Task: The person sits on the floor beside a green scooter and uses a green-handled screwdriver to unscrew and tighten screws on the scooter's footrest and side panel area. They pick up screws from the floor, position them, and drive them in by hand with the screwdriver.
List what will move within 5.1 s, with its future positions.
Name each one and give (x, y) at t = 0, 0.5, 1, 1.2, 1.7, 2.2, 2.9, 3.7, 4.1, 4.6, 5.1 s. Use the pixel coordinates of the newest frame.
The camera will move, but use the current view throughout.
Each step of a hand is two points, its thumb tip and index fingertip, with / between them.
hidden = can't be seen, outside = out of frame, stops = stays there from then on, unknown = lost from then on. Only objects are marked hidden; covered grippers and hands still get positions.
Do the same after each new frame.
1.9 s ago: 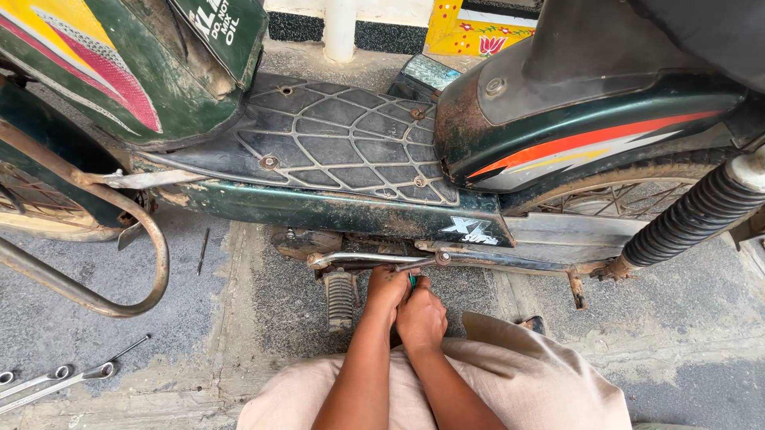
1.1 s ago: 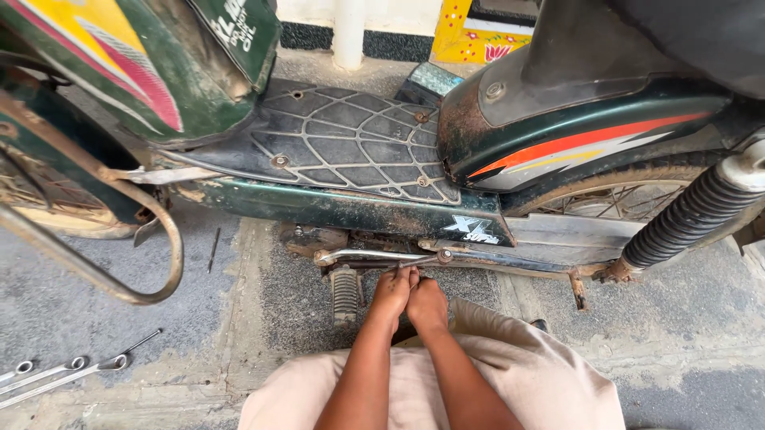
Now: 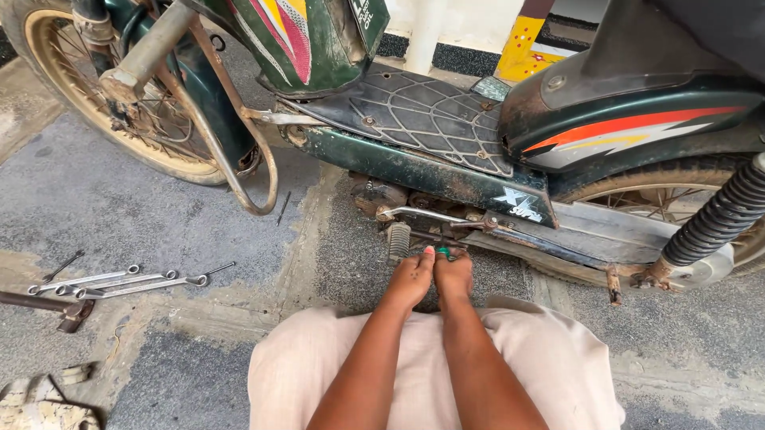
left hand: (431, 248)/(435, 265) (436, 245)/(441, 262) (438, 245)/(442, 258) (437, 245)/(441, 258) (437, 246)/(441, 257) (431, 243)/(434, 251) (439, 242)/(426, 250) (437, 243)/(436, 252) (437, 243)/(431, 252) (433, 242)/(435, 249) (446, 244)/(439, 254)
right hand: (438, 252)/(450, 253) (448, 243)/(464, 243) (443, 246)/(458, 246) (444, 245)/(459, 245) (443, 245)/(456, 246) (441, 239)/(446, 251) (443, 240)/(435, 255) (451, 248)/(444, 256) (441, 251)/(450, 251) (444, 240)/(446, 255) (454, 241)/(448, 264)

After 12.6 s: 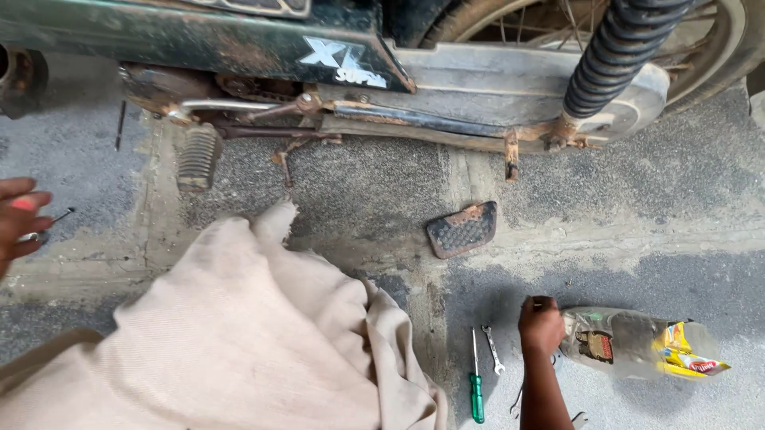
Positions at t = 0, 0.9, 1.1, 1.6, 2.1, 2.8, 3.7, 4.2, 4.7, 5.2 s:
short metal screw: (539, 303) (111, 274) (56, 273) (60, 251) (85, 242) (92, 253) (113, 244) (121, 238) (141, 214) (142, 211)
left hand: (30, 210)/(24, 189) (96, 282)/(114, 253) (61, 258)/(86, 232) (69, 247)/(94, 225) (73, 239)/(95, 221) (66, 249)/(79, 228) (85, 242)/(95, 220) (90, 231)/(105, 214) (115, 226)/(154, 223) (136, 221)/(161, 215)
right hand: (529, 298)/(533, 302) (139, 317)/(136, 286) (29, 305)/(26, 279) (34, 282)/(29, 261) (93, 263)/(90, 248) (107, 263)/(106, 250) (134, 251)/(134, 238) (141, 242)/(142, 232) (150, 219)/(150, 206) (148, 218)/(137, 208)

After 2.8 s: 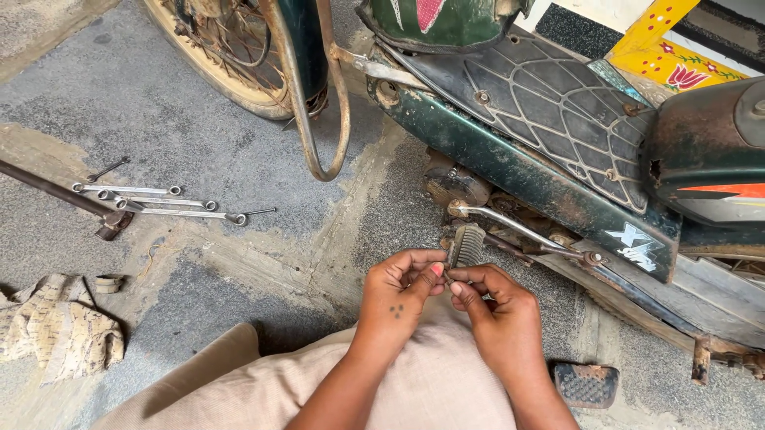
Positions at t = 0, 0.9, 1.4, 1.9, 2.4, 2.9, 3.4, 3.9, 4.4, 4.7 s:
short metal screw: (447, 276) (450, 273) (451, 269) (479, 262) (480, 261) (462, 241) (451, 237) (433, 220) (443, 227) (444, 227)
left hand: (438, 267)/(445, 255) (442, 265)/(448, 252) (437, 257)/(447, 249) (475, 267)/(477, 270) (476, 266)/(480, 265) (462, 250)/(464, 243) (452, 246)/(448, 235) (434, 229)/(430, 230) (441, 230)/(438, 235) (439, 232)/(438, 235)
right hand: (454, 287)/(451, 277) (461, 284)/(455, 272) (467, 279)/(461, 270) (482, 267)/(480, 258) (489, 269)/(483, 258) (526, 273)/(520, 263) (548, 335)/(550, 325) outside outside outside

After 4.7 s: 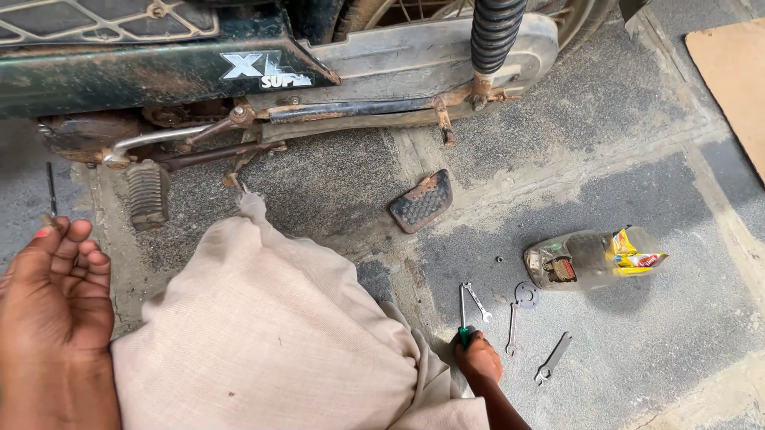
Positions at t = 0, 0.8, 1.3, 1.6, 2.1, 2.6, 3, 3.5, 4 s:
green-handled screwdriver: (464, 328) (455, 291) (356, 141) (20, 102) outside outside (20, 263) (32, 272) (0, 300)
short metal screw: (51, 221) (8, 160) (54, 188) (68, 163) (86, 178) (93, 168) (101, 156) hidden hidden
left hand: (47, 231)/(55, 234) outside/(6, 171) (62, 197)/(63, 192) (70, 172)/(77, 168) (89, 184)/(90, 189) (89, 176)/(91, 175) (103, 164)/(95, 160) (66, 175)/(74, 173) (52, 210)/(60, 199)
right hand: (458, 345)/(476, 341) (445, 307)/(457, 300) (372, 163)/(386, 149) (169, 118)/(173, 94) (121, 232)/(97, 196) (127, 261)/(102, 224) (132, 263)/(110, 227) (140, 260)/(120, 228) (127, 272)/(109, 239)

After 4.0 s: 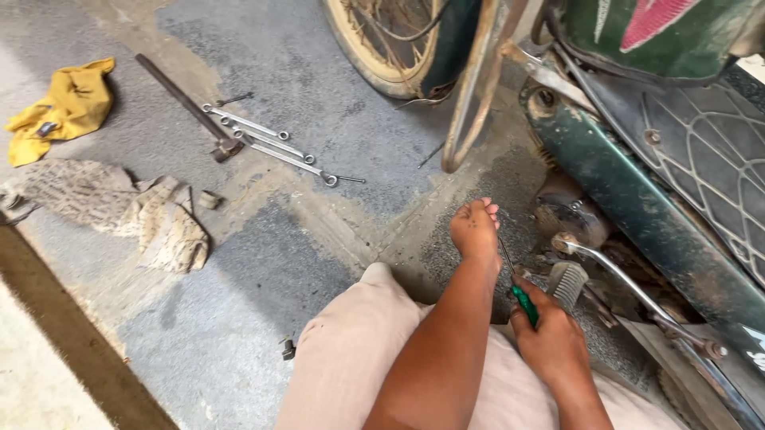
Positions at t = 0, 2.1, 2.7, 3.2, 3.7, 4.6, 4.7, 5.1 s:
green-handled screwdriver: (518, 290) hidden (564, 316) (556, 306) (554, 303) (554, 301) (553, 301) (545, 303)
long thin dark bolt: (351, 179) (340, 193) (429, 198) (526, 204) (522, 203) (526, 203) (527, 202) (522, 206)
left hand: (478, 202)/(489, 202) (356, 202)/(347, 197) (501, 225)/(492, 226) (510, 225)/(506, 226) stops

